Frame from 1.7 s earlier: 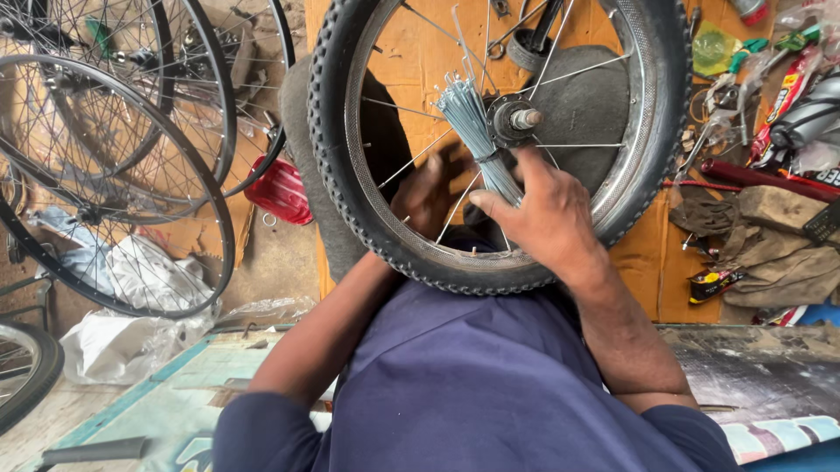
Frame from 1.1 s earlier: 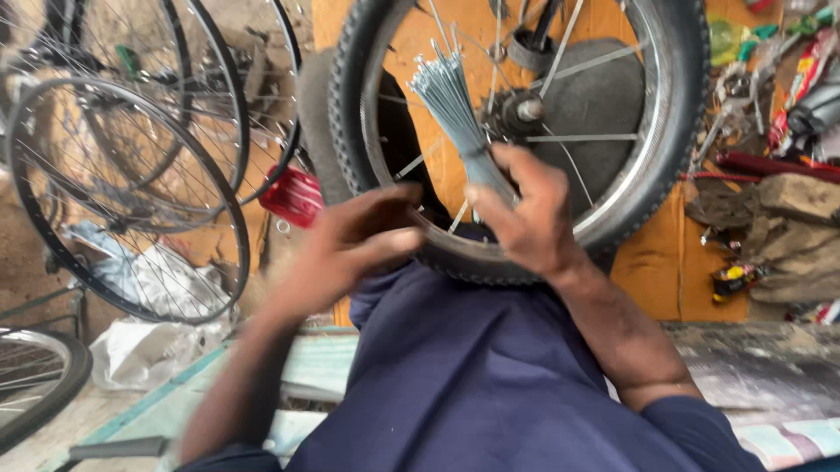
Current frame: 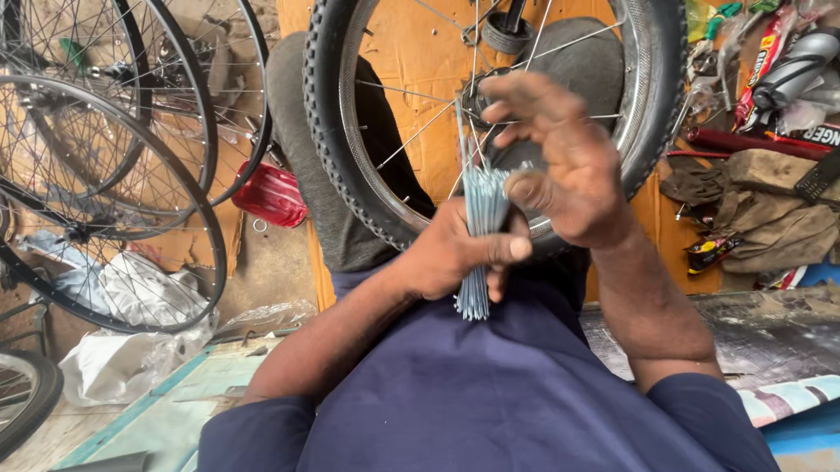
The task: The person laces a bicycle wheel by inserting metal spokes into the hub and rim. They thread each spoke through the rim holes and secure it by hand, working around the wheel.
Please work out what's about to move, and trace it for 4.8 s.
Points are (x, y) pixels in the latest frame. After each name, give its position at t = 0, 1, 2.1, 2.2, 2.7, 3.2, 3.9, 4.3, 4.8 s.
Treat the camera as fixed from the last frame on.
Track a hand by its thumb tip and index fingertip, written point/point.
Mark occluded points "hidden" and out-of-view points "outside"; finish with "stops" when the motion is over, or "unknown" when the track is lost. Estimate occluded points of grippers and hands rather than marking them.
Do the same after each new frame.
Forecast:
tied bundle of silver spokes: (479, 239) (495, 236) (482, 229) (451, 229) (237, 156) (290, 176) hidden hidden (409, 70)
small bunch of loose silver spokes: hidden hidden (688, 85) (753, 84) (671, 94) (692, 92) (724, 86) (719, 109) (463, 189)
left hand: (527, 247)/(522, 246) (523, 237)/(518, 208) (505, 223)/(504, 201) (469, 222)/(464, 201) (246, 150)/(235, 138) (304, 181)/(302, 179) (336, 65)/(334, 68) (260, 34)/(267, 32) (489, 190)/(503, 162)
right hand: (520, 182)/(524, 80) (522, 201)/(532, 182) (704, 72)/(676, 62) (787, 76)/(755, 68) (640, 106)/(626, 114) (714, 93)/(669, 83) (776, 101)/(739, 91) (772, 124)/(730, 111) (474, 203)/(477, 193)

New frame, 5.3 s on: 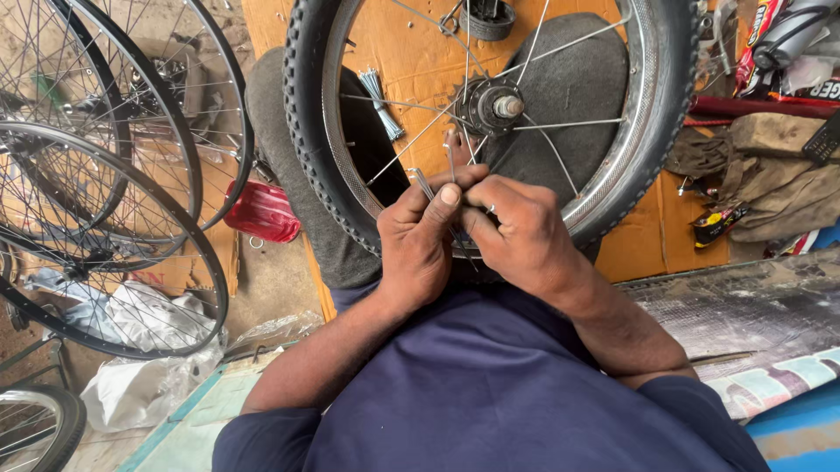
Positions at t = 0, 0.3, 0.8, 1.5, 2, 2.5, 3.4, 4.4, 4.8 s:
small bunch of loose silver spokes: (437, 199) (419, 202) (382, 173) (389, 176) (391, 177) (471, 223) (407, 157) (487, 210) (670, 137)
single silver spoke: hidden (533, 185) (574, 150) (559, 161) hidden hidden hidden hidden hidden
single silver spoke: hidden hidden hidden hidden hidden (566, 196) (603, 104) hidden hidden
left hand: (446, 193)/(468, 176) (425, 184)/(444, 173) (386, 163)/(408, 152) (395, 164)/(416, 157) (396, 164)/(418, 155) (494, 225)/(511, 221) (424, 153)/(448, 148) (486, 224)/(508, 193) (434, 185)/(454, 163)
right hand: (460, 204)/(469, 202) (509, 202)/(502, 190) (554, 136)/(552, 125) (537, 154)/(550, 146) (481, 151)/(513, 78) (604, 190)/(605, 177) (654, 91)/(665, 76) (482, 228)/(488, 219) (621, 151)/(641, 128)

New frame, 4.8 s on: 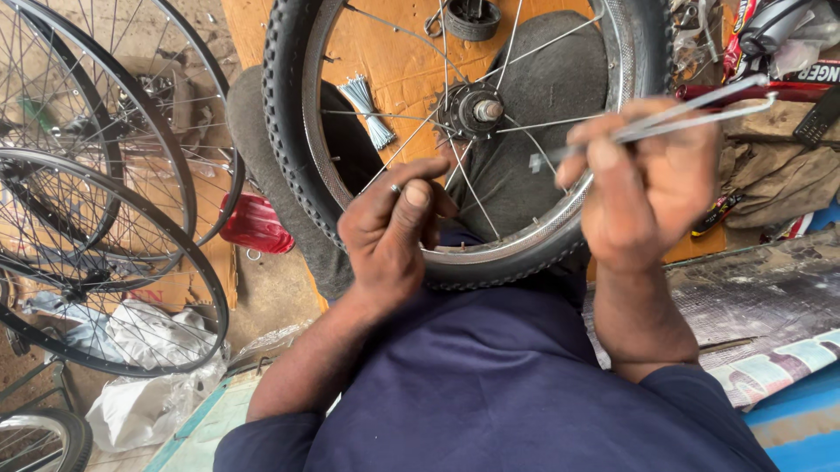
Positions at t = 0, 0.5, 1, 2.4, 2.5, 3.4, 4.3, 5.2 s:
bicycle wheel with knobby black tire: (469, 110) (469, 110) (475, 119) (478, 116) (476, 115) (459, 102) (460, 95) (452, 74)
small bunch of loose silver spokes: (650, 126) (593, 120) (550, 83) (528, 98) hidden hidden hidden hidden
single silver spoke: (404, 197) (407, 186) (441, 178) (459, 199) (458, 198) (601, 169) (501, 114) (453, 82)
left hand: (419, 189)/(439, 166) (428, 182)/(443, 170) (448, 185)/(446, 162) (463, 199)/(450, 159) (462, 194)/(453, 159) (460, 185)/(431, 114) (446, 170)/(422, 108) (438, 174)/(419, 122)
right hand: (603, 143)/(621, 119) (571, 112)/(572, 100) (524, 86)/(533, 89) (488, 107)/(490, 75) (503, 116)/(511, 65) (598, 193)/(617, 152) (506, 170)/(509, 126) (519, 106)/(478, 102)

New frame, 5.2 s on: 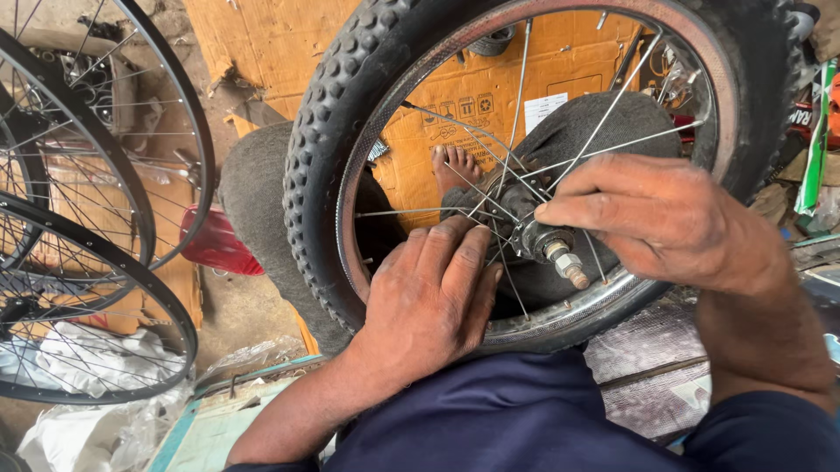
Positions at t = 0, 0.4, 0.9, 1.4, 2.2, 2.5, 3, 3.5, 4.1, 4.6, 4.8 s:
bicycle wheel with knobby black tire: (532, 190) (532, 201) (518, 195) (490, 182) (501, 185) (501, 181) (508, 175) (513, 193) (511, 211) (515, 211) (506, 204)
single silver spoke: (514, 177) (519, 180) (503, 191) (505, 195) (507, 201) (522, 205) hidden hidden hidden hidden hidden
left hand: (495, 276)/(483, 226) (496, 280)/(483, 229) (483, 263)/(464, 230) (425, 167)/(399, 193) (449, 176)/(454, 177) (434, 171)/(429, 176) (434, 162)/(434, 159) (439, 206)/(441, 193) (474, 221)/(482, 201) (487, 257)/(465, 215) (499, 235)/(466, 204)
right hand: (583, 211)/(546, 210) (595, 221)/(563, 211) (552, 206)/(521, 196) (545, 219)/(537, 205) (562, 210)/(524, 224) (568, 222)/(555, 233) (564, 261)/(559, 265) (647, 185)/(667, 161) (562, 247)/(571, 217) (680, 187)/(703, 171) (677, 188)/(688, 179)

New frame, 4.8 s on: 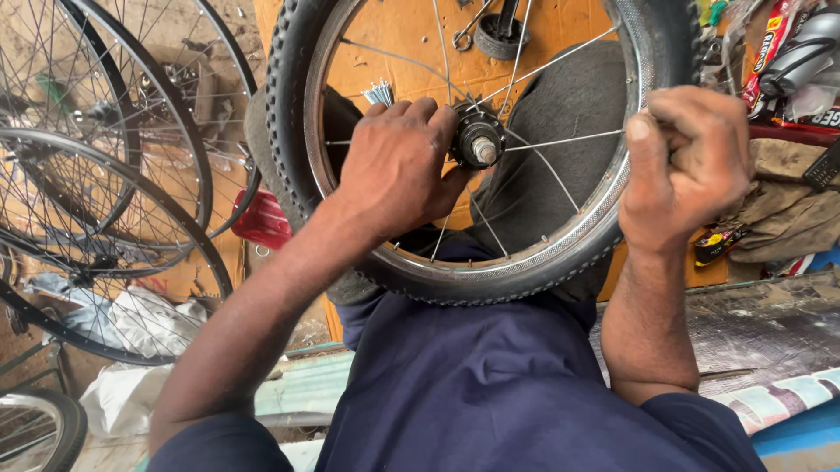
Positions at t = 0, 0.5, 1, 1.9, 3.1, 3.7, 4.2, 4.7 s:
bicycle wheel with knobby black tire: (479, 134) (480, 138) (476, 133) (460, 133) (462, 131) (476, 138) (477, 137) (472, 129)
left hand: (474, 168)/(442, 134) (462, 181)/(450, 134) (487, 176)/(471, 90) (482, 122)/(487, 113) (469, 79)/(461, 96) (498, 99)/(473, 82) (479, 103)/(471, 93) (474, 87)/(471, 75)
right hand: (645, 116)/(658, 108) (645, 125)/(715, 72) (633, 120)/(706, 58) (506, 158)/(516, 135) (456, 196)/(460, 186) (486, 195)/(490, 170) (494, 214)/(492, 185) (505, 227)/(479, 210)

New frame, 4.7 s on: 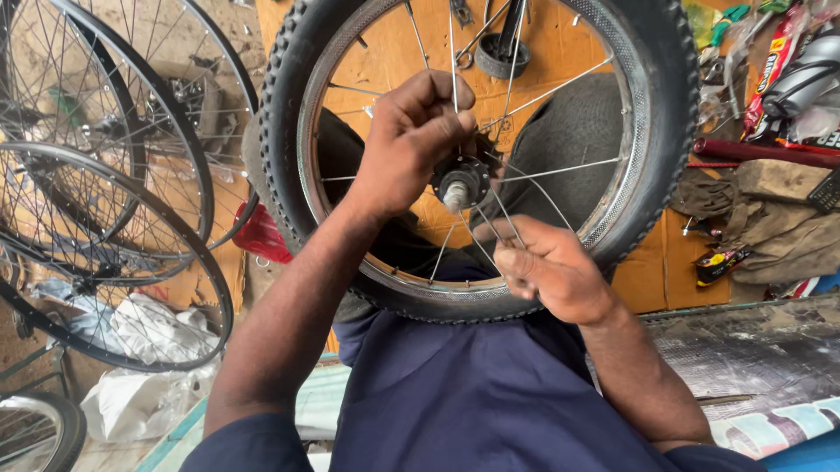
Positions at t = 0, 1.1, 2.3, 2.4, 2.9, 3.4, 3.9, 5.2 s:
bicycle wheel with knobby black tire: (470, 155) (479, 161) (463, 168) (467, 171) (333, 95) (294, 84) (285, 82) (304, 55)
tied bundle of silver spokes: (380, 130) (380, 130) (380, 130) (380, 130) (380, 130) (380, 130) (380, 130) (418, 164)
left hand: (471, 115)/(469, 102) (429, 199)/(441, 162) (549, 174)/(493, 168) (529, 163)/(482, 151) (334, 32)/(325, 53) (176, 21)/(244, 40) (164, 18)/(247, 47) outside/(259, 28)
right hand: (503, 250)/(478, 232) (516, 259)/(501, 231) (713, 164)/(697, 151) (753, 171)/(736, 165) (622, 19)/(623, 53) (433, 163)/(438, 166) (412, 181)/(415, 176) (480, 144)/(486, 146)

